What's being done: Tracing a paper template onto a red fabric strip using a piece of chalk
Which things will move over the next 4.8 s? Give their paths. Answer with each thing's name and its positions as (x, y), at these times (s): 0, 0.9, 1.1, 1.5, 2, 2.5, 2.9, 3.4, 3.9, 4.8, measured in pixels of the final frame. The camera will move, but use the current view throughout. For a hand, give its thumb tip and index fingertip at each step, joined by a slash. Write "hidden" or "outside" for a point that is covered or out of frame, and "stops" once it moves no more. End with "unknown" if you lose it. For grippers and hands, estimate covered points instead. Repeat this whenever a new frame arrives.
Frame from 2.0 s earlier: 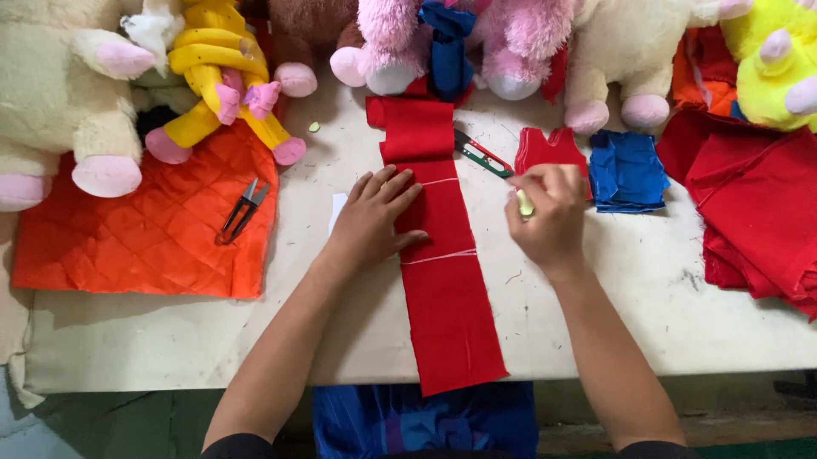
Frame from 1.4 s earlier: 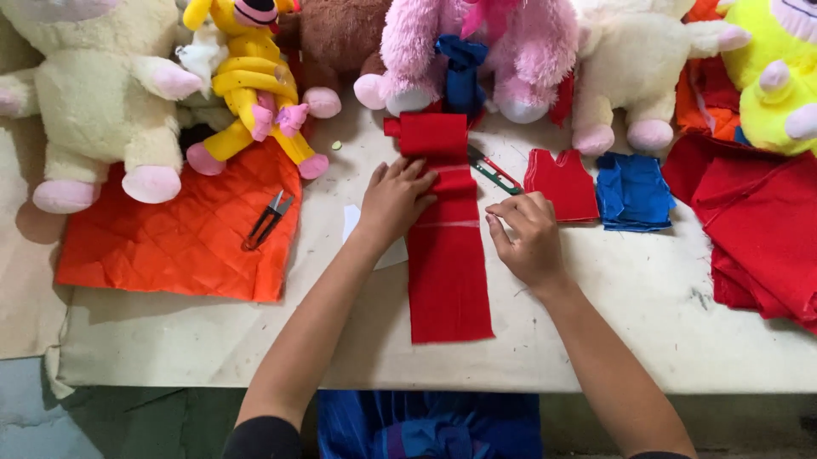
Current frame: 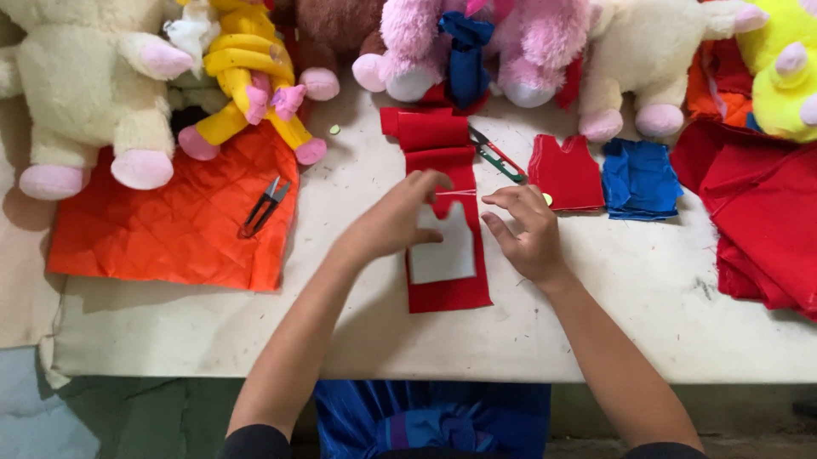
white paper template: (442, 245) (441, 224) (440, 224) (442, 224) (445, 226) stops
left hand: (435, 240)/(445, 184) (422, 228)/(419, 197) (422, 226)/(419, 199) (422, 227)/(419, 204) stops
right hand: (477, 218)/(478, 201) (454, 234)/(455, 205) (455, 233)/(457, 202) (455, 233)/(458, 202) (455, 232)/(458, 203) stops

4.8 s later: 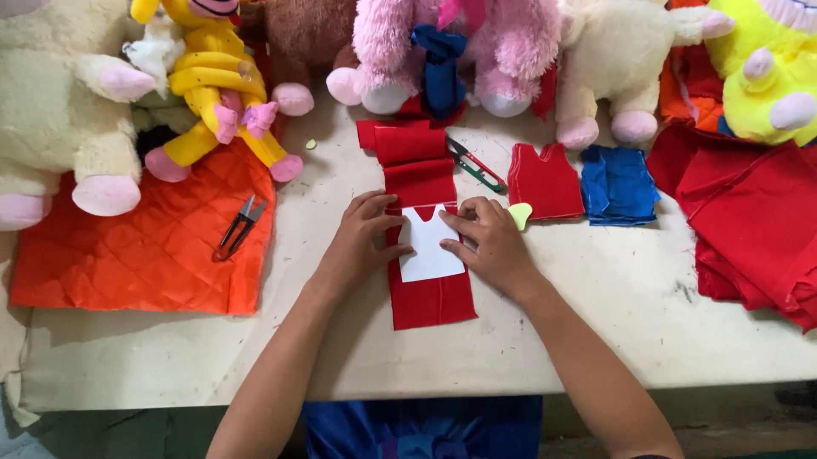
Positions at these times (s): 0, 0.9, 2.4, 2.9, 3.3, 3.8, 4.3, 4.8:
pale yellow tailor's chalk: (520, 214) (521, 218) (481, 204) (470, 212) (462, 226) (477, 213) (473, 211) (469, 217)
left hand: (409, 247)/(406, 221) (409, 235)/(412, 222) (430, 258)/(439, 235) (424, 272)/(437, 240) stops
right hand: (443, 240)/(442, 217) (519, 222)/(520, 210) (484, 207)/(480, 204) (472, 215)/(472, 213) (463, 229)/(461, 228) (478, 216)/(475, 213) (475, 215)/(472, 213) (469, 220)/(467, 220)

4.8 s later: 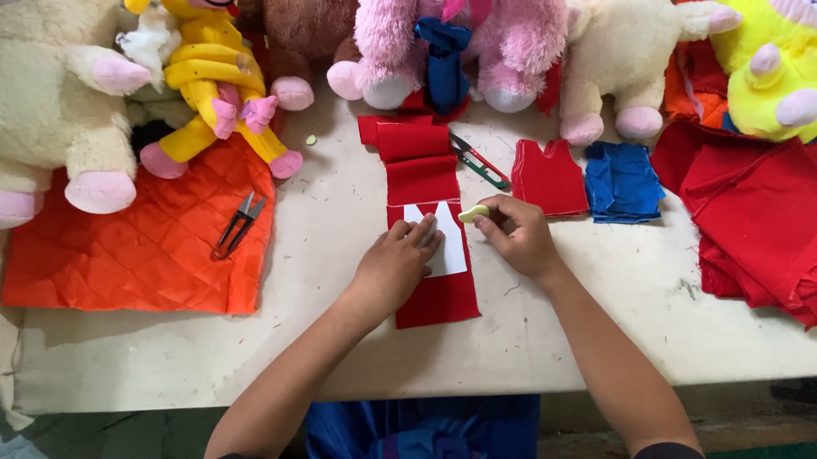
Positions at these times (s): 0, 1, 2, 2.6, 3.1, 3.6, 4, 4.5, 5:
white paper template: (439, 244) (434, 246) (431, 242) (431, 247) (432, 246) (384, 236) (353, 250) (335, 241) (335, 204)
pale yellow tailor's chalk: (474, 213) (444, 272) (428, 262) (442, 271) (485, 254) (491, 196) (493, 192) (481, 198) (473, 203)
left hand: (422, 268)/(436, 242) (417, 269)/(434, 243) (413, 268)/(434, 244) (417, 271)/(433, 244) (415, 270)/(433, 243) (384, 235)/(381, 224) (359, 257)/(366, 222) (332, 215)/(328, 177) (335, 171)/(315, 138)
right hand: (473, 216)/(472, 216) (449, 277)/(447, 273) (427, 269)/(426, 265) (447, 275)/(443, 270) (490, 260)/(491, 256) (484, 201)/(489, 201) (489, 196)/(492, 177) (478, 205)/(474, 190) (475, 207)/(474, 204)

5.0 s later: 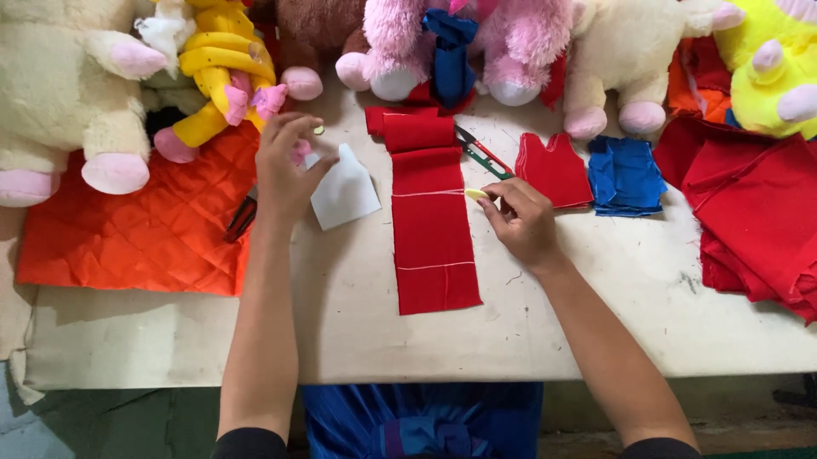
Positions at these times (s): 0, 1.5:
white paper template: (342, 191) (352, 135)
pale yellow tailor's chalk: (477, 194) (420, 170)
left hand: (343, 159)/(325, 126) (370, 160)/(359, 139)
right hand: (479, 198)/(479, 195) (421, 171)/(421, 161)

